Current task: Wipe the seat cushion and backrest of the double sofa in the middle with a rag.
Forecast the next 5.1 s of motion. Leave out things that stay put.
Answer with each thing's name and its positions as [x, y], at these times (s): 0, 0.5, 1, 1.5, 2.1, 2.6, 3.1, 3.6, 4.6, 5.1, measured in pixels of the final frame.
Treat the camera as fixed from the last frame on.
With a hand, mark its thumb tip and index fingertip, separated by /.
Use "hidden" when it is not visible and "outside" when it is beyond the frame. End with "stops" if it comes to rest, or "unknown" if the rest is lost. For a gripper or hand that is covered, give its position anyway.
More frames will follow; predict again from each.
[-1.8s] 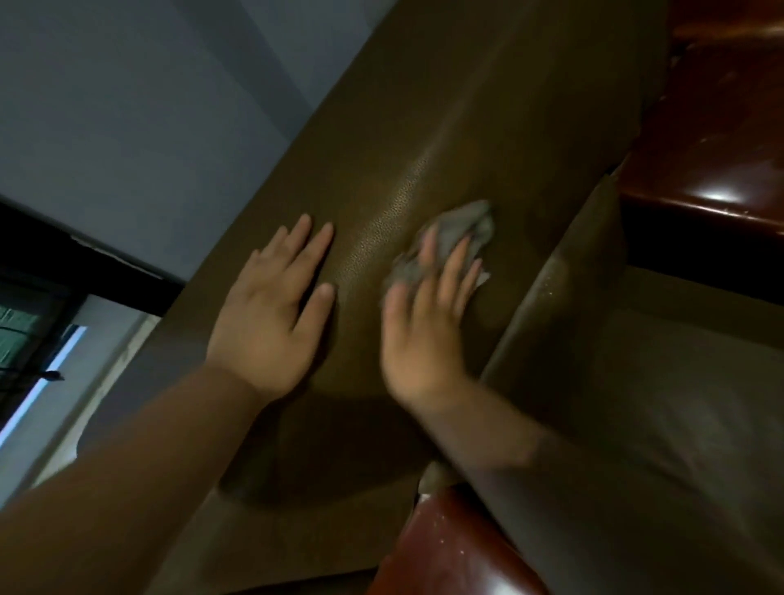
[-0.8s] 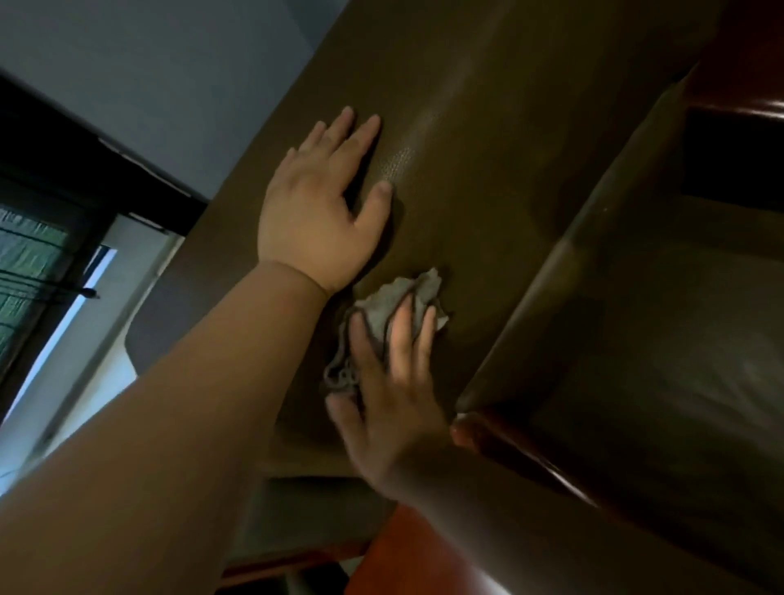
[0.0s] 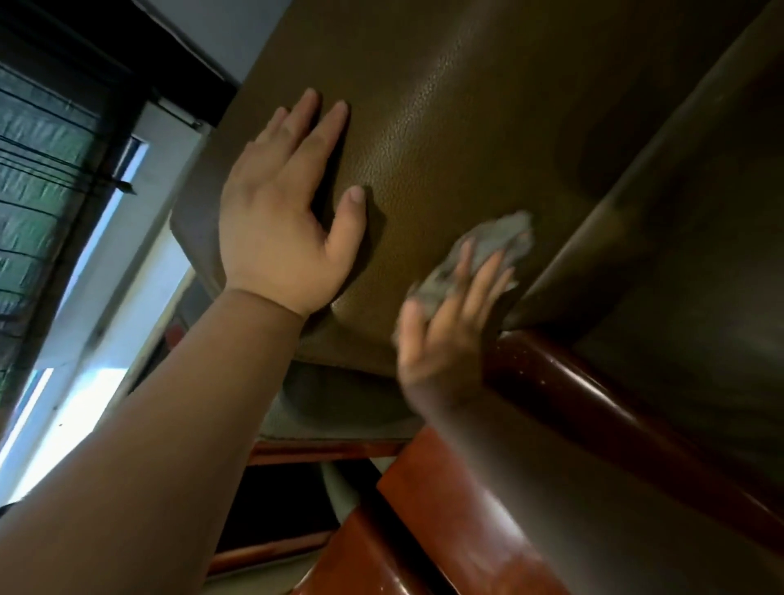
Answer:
small gray rag: [472, 264] [499, 314] [578, 241] [605, 216] outside outside outside outside outside [778, 116]
left hand: [354, 178]/[331, 111] [408, 197]/[382, 110] [503, 151]/[504, 39] [597, 157]/[622, 62] [637, 176]/[667, 100] [624, 183]/[653, 107] [635, 180]/[664, 103] [713, 165]/[742, 88] [702, 171]/[744, 92] [713, 169]/[743, 93]
right hand: [412, 300]/[445, 250] [464, 341]/[486, 305] [533, 260]/[572, 222] [555, 262]/[587, 206] [766, 29]/outside outside [780, 5]/outside outside unknown

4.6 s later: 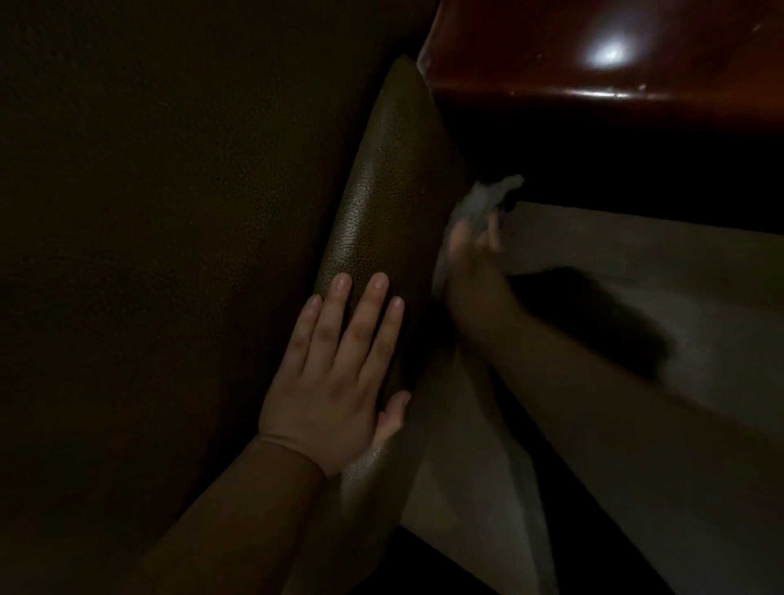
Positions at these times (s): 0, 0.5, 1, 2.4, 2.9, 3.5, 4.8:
small gray rag: [424, 239] [431, 310] [431, 369] [376, 529] [363, 515] [322, 495] hidden
left hand: [394, 376]/[385, 288] [401, 376]/[384, 289] [398, 378]/[384, 294] outside/[275, 593] outside/[281, 591] outside/[294, 589] unknown

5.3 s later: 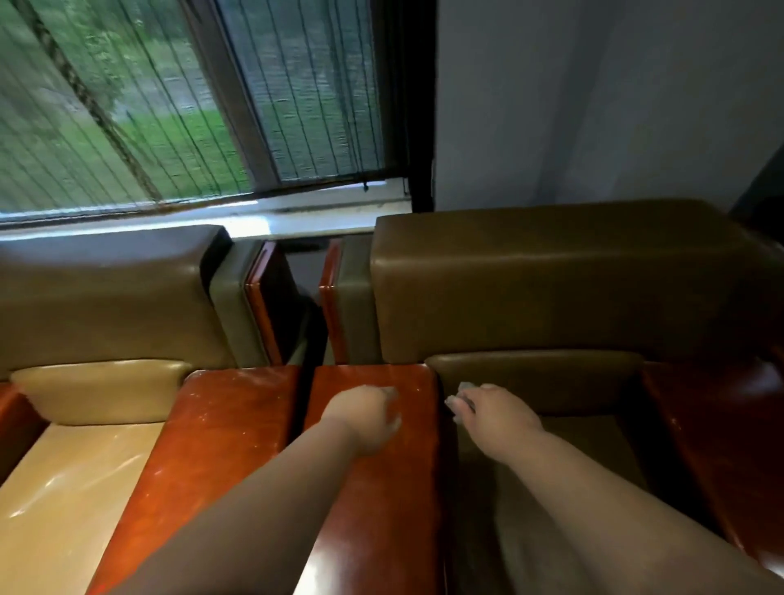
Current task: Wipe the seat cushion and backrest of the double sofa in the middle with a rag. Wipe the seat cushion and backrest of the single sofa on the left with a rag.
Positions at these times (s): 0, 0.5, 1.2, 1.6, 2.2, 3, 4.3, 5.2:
small gray rag: [463, 396] [181, 548] outside outside outside outside outside outside
left hand: [395, 411]/[392, 390] outside/[93, 567] outside outside outside outside outside outside
right hand: [449, 396]/[454, 402] [164, 540]/[185, 556] outside outside outside outside outside outside

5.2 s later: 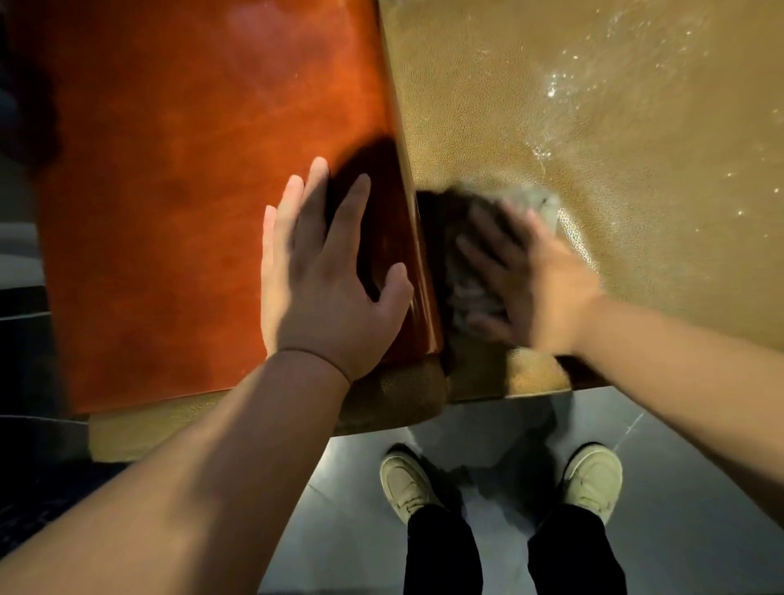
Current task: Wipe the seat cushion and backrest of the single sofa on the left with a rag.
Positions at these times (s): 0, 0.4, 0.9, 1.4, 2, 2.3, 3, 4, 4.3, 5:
small gray rag: [496, 245] [510, 340] [500, 305] [491, 282] [520, 146] [460, 239] [518, 101] outside [441, 17] [509, 8]
left hand: [398, 263]/[362, 177] [398, 262]/[363, 179] [393, 266]/[362, 179] [393, 265]/[361, 178] [389, 259]/[354, 176] [391, 262]/[349, 179] [393, 266]/[351, 179] outside outside outside
right hand: [472, 305]/[474, 226] [522, 388]/[496, 333] [490, 355]/[482, 287] [484, 315]/[471, 263] [495, 196]/[489, 134] [462, 289]/[442, 253] [500, 145]/[498, 95] [455, 34]/[457, 11] [419, 44]/[408, 28] [465, 53]/[472, 17]

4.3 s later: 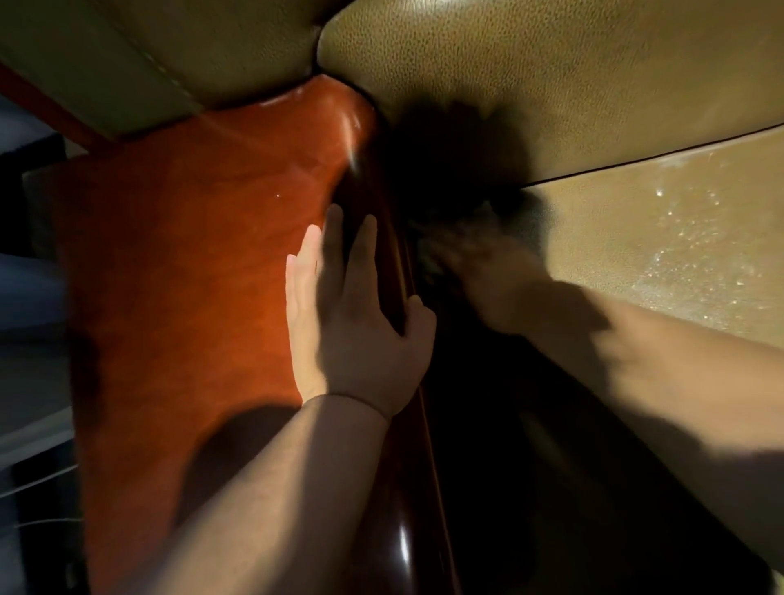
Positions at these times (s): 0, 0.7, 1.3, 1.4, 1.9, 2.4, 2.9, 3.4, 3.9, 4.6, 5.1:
small gray rag: [472, 236] [543, 248] [518, 339] [590, 288] [645, 328] [776, 339] [758, 373] outside outside outside outside
left hand: [412, 297]/[362, 216] [408, 303]/[357, 225] [418, 296]/[363, 216] [415, 292]/[362, 215] [412, 289]/[364, 216] [421, 293]/[375, 224] [422, 291]/[379, 225] [639, 469]/[604, 380] [594, 477]/[588, 411] [611, 493]/[580, 420] [650, 399]/[616, 329]
right hand: [449, 267]/[438, 235] [497, 287]/[503, 246] [520, 380]/[493, 340] [585, 334]/[557, 272] [625, 362]/[616, 313] [740, 371]/[730, 317] [713, 409]/[714, 359] outside outside [739, 544]/[775, 482] [771, 455]/[774, 398]

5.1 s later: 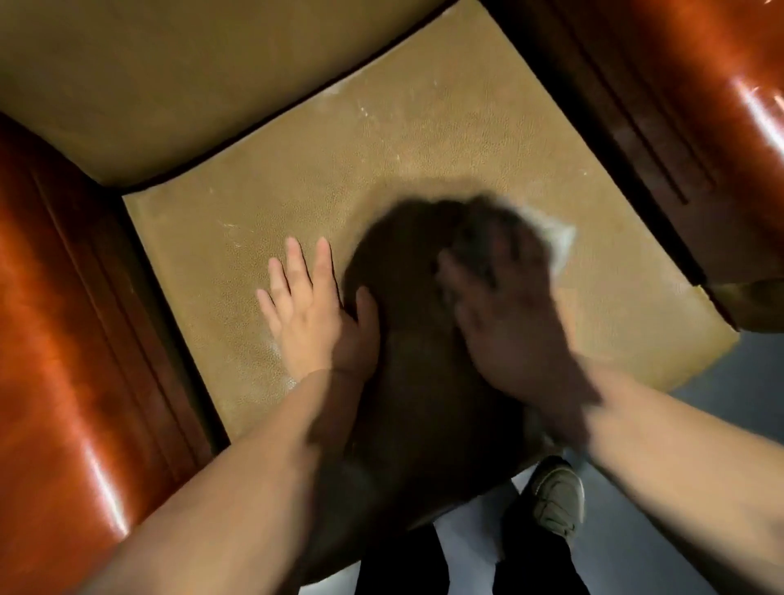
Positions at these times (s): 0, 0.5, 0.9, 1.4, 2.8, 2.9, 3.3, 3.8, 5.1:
small gray rag: [512, 243] [474, 192] [533, 134] [482, 85] [445, 15] [413, 48] [398, 59] [346, 97] [307, 106]
left hand: [358, 291]/[318, 243] [364, 294]/[321, 246] [299, 225]/[259, 202] [300, 225]/[253, 200] [258, 205]/[217, 178] [258, 206]/[217, 180] [263, 200]/[220, 179] [264, 202]/[217, 177] [106, 231]/[110, 224]
right hand: [456, 300]/[444, 253] [427, 253]/[428, 201] [474, 166]/[498, 125] [421, 127]/[442, 81] [419, 33]/[444, 32] [369, 80]/[393, 76] [355, 89]/[374, 70] [308, 121]/[324, 111] [286, 146]/[291, 125]

